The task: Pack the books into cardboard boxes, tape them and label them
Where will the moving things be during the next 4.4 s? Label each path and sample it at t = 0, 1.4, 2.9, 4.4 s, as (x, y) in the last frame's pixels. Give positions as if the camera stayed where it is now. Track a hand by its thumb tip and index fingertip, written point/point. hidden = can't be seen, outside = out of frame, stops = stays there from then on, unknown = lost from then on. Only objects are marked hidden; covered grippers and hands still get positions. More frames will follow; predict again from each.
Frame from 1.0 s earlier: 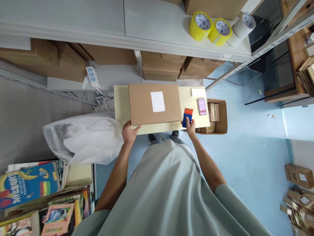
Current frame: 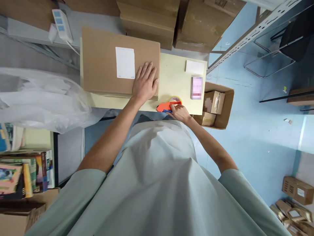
brown cardboard box with white label: (121, 64) (118, 63) (133, 76) (138, 70)
left hand: (161, 81)/(159, 68) (159, 81)/(154, 66) (163, 69)/(159, 60) (157, 64)/(155, 69)
right hand: (166, 112)/(170, 107) (164, 108)/(171, 104) (170, 112)/(164, 111) (174, 102)/(170, 102)

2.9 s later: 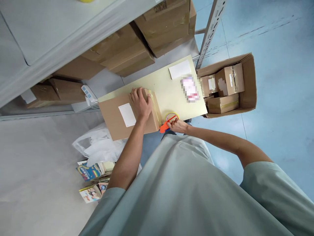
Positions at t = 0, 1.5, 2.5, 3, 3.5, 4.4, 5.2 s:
brown cardboard box with white label: (130, 115) (129, 113) (128, 108) (131, 115) (129, 118) (128, 114) (124, 114)
orange and blue tape dispenser: (168, 123) (169, 115) (170, 87) (173, 104) (163, 125) (169, 91) (159, 86)
left hand: (148, 95)/(143, 88) (138, 100)/(142, 99) (150, 93)/(145, 87) (158, 115)/(155, 105) (142, 96)/(140, 93) (154, 105)/(151, 102) (155, 105)/(153, 101)
right hand: (173, 124)/(169, 124) (173, 114)/(171, 113) (171, 92)/(172, 92) (174, 109)/(177, 106) (168, 127)/(166, 128) (170, 94)/(172, 93) (159, 92)/(159, 95)

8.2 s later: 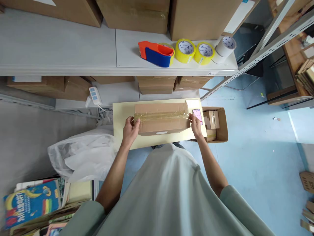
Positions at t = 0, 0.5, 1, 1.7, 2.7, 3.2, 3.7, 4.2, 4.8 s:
brown cardboard box with white label: (162, 118) (162, 119) (162, 129) (162, 117) stops
left hand: (138, 119)/(137, 118) (149, 116)/(141, 121) (148, 129)/(148, 126) (152, 135)/(145, 129) (185, 107)/(185, 105) (185, 108)/(185, 106) (187, 107)/(185, 105) (187, 104)/(186, 105) (196, 101)/(196, 100)
right hand: (194, 113)/(185, 116) (177, 114)/(184, 115) (180, 128)/(182, 131) (178, 134)/(180, 127) (195, 103)/(194, 104) (195, 104)/(193, 104) (195, 105)/(194, 104) (197, 103)/(197, 103) (201, 101)/(198, 101)

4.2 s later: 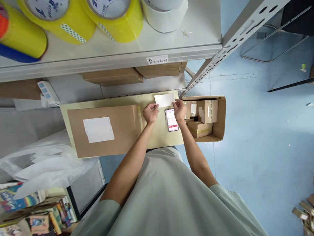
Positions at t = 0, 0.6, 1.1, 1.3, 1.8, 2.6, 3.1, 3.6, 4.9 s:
white adhesive label: (164, 100) (166, 100) (181, 98) (184, 99) (189, 113) (138, 152) (47, 177) outside outside
left hand: (157, 104)/(157, 105) (166, 103)/(169, 99) (170, 109)/(174, 98) (171, 110)/(174, 100) (178, 106)/(182, 110) (126, 165)/(129, 147) (33, 201)/(49, 193) outside outside
right hand: (173, 101)/(174, 101) (174, 101)/(172, 100) (186, 98)/(184, 103) (189, 101)/(186, 106) (191, 121)/(190, 122) (148, 154)/(155, 154) (57, 176)/(85, 169) outside/(25, 175) outside

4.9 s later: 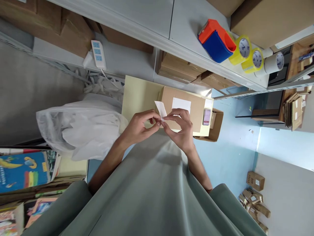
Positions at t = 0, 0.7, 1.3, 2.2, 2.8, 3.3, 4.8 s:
white adhesive label: (161, 110) (171, 108) (187, 113) (204, 117) (202, 120) (201, 123) (183, 111)
white label backing paper: hidden (146, 108) (35, 88) hidden hidden hidden hidden
left hand: (161, 123)/(162, 125) (133, 113)/(133, 113) (82, 78)/(47, 59) (200, 121)/(190, 116) (193, 119)/(185, 116) (191, 122)/(186, 121) (173, 107)/(172, 108)
right hand: (162, 122)/(161, 121) (186, 114)/(184, 116) (195, 115)/(192, 117) (196, 126)/(193, 126) (207, 121)/(203, 123) (207, 125)/(205, 128) (189, 112)/(188, 115)

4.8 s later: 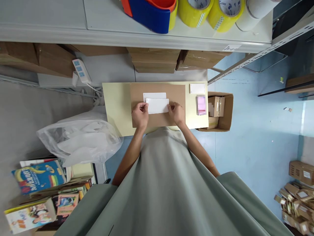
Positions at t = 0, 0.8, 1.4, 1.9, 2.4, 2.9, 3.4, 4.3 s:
left hand: (147, 104)/(146, 105) (147, 104)/(147, 105) (146, 104)/(147, 105) (147, 104)/(147, 105) (147, 104)/(148, 105) (147, 111)/(145, 108) (148, 109)/(142, 108) (142, 111)/(130, 113)
right hand: (168, 105)/(169, 108) (168, 109)/(169, 112) (167, 110)/(167, 111) (156, 108)/(158, 109) (151, 101)/(151, 102) (146, 98)/(152, 102) (154, 97)/(155, 106) (180, 102)/(181, 104)

